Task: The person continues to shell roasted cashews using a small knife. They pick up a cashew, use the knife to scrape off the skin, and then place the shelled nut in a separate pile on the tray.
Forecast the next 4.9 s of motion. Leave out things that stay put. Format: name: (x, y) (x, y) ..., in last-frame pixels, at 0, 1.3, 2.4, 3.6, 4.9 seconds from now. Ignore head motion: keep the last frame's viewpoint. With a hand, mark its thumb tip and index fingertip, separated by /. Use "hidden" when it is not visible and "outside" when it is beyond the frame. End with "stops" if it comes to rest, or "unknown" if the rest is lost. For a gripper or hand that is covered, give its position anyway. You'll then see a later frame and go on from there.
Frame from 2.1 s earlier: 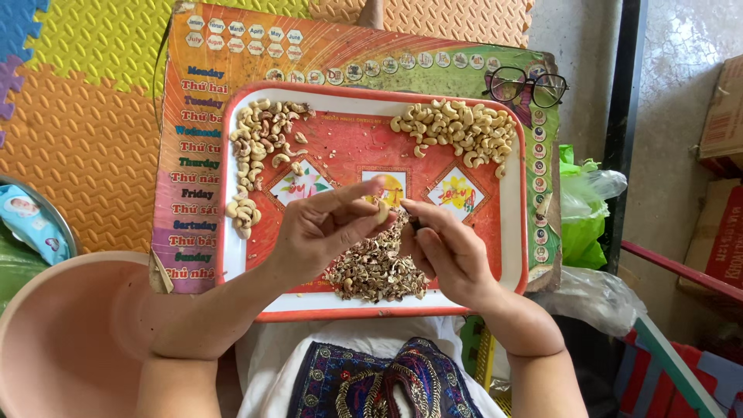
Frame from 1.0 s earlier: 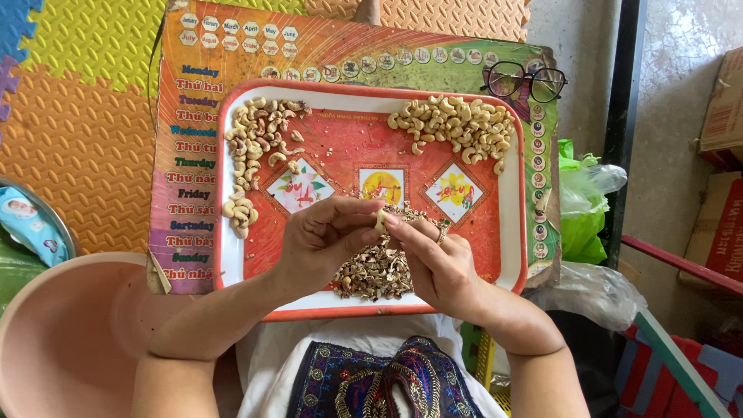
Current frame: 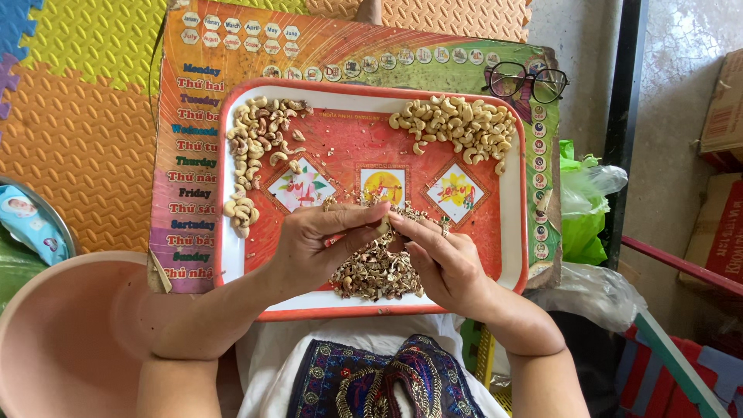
cashew nut: (382, 224) (382, 217) (378, 217) (378, 208) (383, 222)
left hand: (371, 233)/(384, 211) (374, 229)/(382, 199) (374, 231)/(375, 208) (368, 221)/(374, 197) (372, 232)/(372, 187)

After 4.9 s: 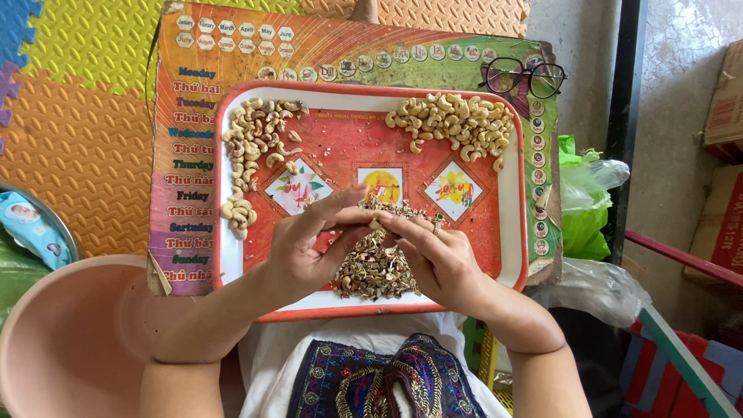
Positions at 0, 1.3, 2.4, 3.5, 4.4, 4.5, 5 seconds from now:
left hand: (366, 232)/(364, 187) (365, 230)/(375, 209) (367, 235)/(361, 208) (371, 236)/(372, 210) (375, 236)/(379, 209) stops
right hand: (401, 239)/(379, 213) (407, 239)/(381, 222) (407, 244)/(382, 217) (401, 242)/(381, 214) (419, 238)/(399, 202) (411, 243)/(393, 206) (407, 239)/(385, 208)

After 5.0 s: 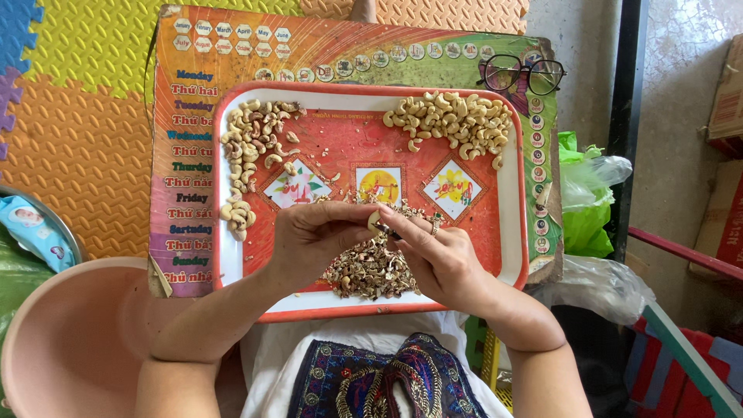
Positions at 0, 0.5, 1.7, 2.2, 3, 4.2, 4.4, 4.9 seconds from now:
small black-handled knife: (391, 233) hidden hidden (404, 220) (425, 228) (477, 147) (441, 174) (386, 232)
cashew nut: (374, 221) (377, 223) (377, 217) (373, 214) (395, 230) hidden hidden hidden
left hand: (371, 234)/(374, 207) (372, 236)/(376, 209) (373, 231)/(378, 206) (372, 230)/(375, 206) (384, 244)/(387, 229) (266, 185)/(283, 180) (270, 160)/(273, 157) (345, 218)/(350, 192)
right hand: (403, 238)/(380, 207) (406, 231)/(380, 204) (406, 231)/(381, 206) (414, 234)/(389, 210) (393, 231)/(396, 221) (457, 136)/(458, 134) (420, 166)/(418, 163) (399, 239)/(379, 198)

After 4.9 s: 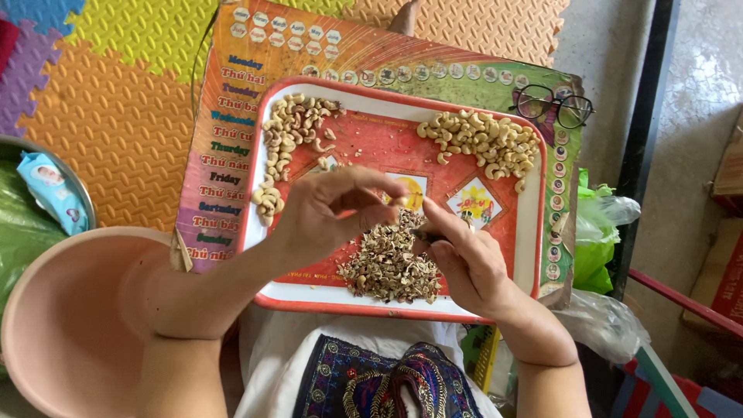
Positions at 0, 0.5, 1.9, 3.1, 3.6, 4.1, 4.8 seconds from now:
small black-handled knife: (427, 236) (426, 246) (420, 244) hidden hidden hidden (423, 251)
cashew nut: (397, 203) (402, 228) (397, 220) (399, 235) (391, 222) (400, 223) (392, 231)
left hand: (392, 217)/(402, 193) (395, 248)/(403, 214) (392, 234)/(396, 205) (393, 255)/(399, 224) (390, 243)/(389, 205) (397, 243)/(376, 177) (388, 249)/(390, 217)
right hand: (438, 244)/(426, 203) (441, 255)/(422, 227) (431, 247)/(411, 222) (433, 257)/(412, 234) (428, 245)/(404, 221) (426, 238)/(408, 220) (432, 258)/(418, 224)

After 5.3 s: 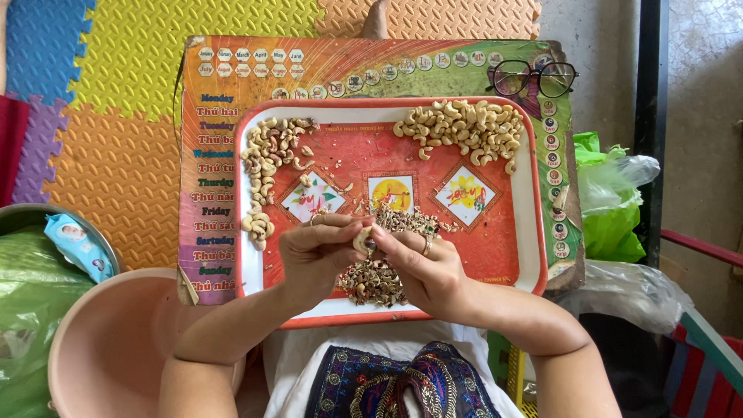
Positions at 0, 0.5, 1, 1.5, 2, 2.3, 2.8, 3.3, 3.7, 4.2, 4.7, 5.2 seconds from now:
small black-handled knife: (378, 252) (386, 245) (395, 237) hidden hidden hidden hidden hidden (391, 241) (390, 237) (390, 233) (385, 239)
cashew nut: (362, 239) (367, 229) (351, 214) (362, 220) (363, 223) (367, 225) (372, 229) (372, 229) (374, 236) (372, 221) stops
left hand: (364, 256)/(358, 227) (371, 243)/(361, 222) (342, 209)/(351, 197) (355, 216)/(362, 203) (366, 237)/(361, 208) (369, 240)/(365, 210) (371, 244)/(369, 214) (373, 242)/(372, 215) (374, 250)/(377, 222) (378, 243)/(373, 214) stops
right hand: (395, 253)/(373, 234) (402, 234)/(369, 216) (403, 242)/(377, 213) (396, 241)/(367, 227) (396, 239)/(365, 224) (399, 239)/(370, 227) (404, 247)/(375, 228) (408, 246)/(379, 226) (404, 248)/(380, 224) (410, 230)/(368, 213) (402, 237)/(373, 212) (406, 236)/(369, 215)

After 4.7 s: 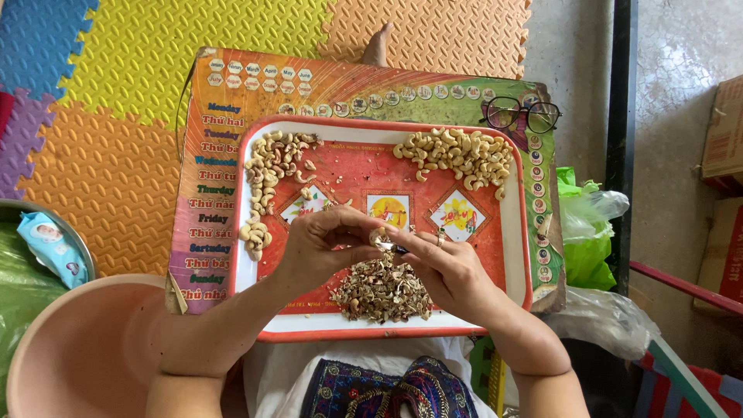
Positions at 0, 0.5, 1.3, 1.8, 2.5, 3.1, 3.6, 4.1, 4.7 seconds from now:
left hand: (381, 257)/(379, 228) (379, 254)/(378, 229) (380, 254)/(376, 224) (376, 256)/(376, 230) (377, 249)/(378, 225) (373, 250)/(374, 224) (378, 245)/(377, 220) (376, 247)/(374, 221) (368, 241)/(365, 218)

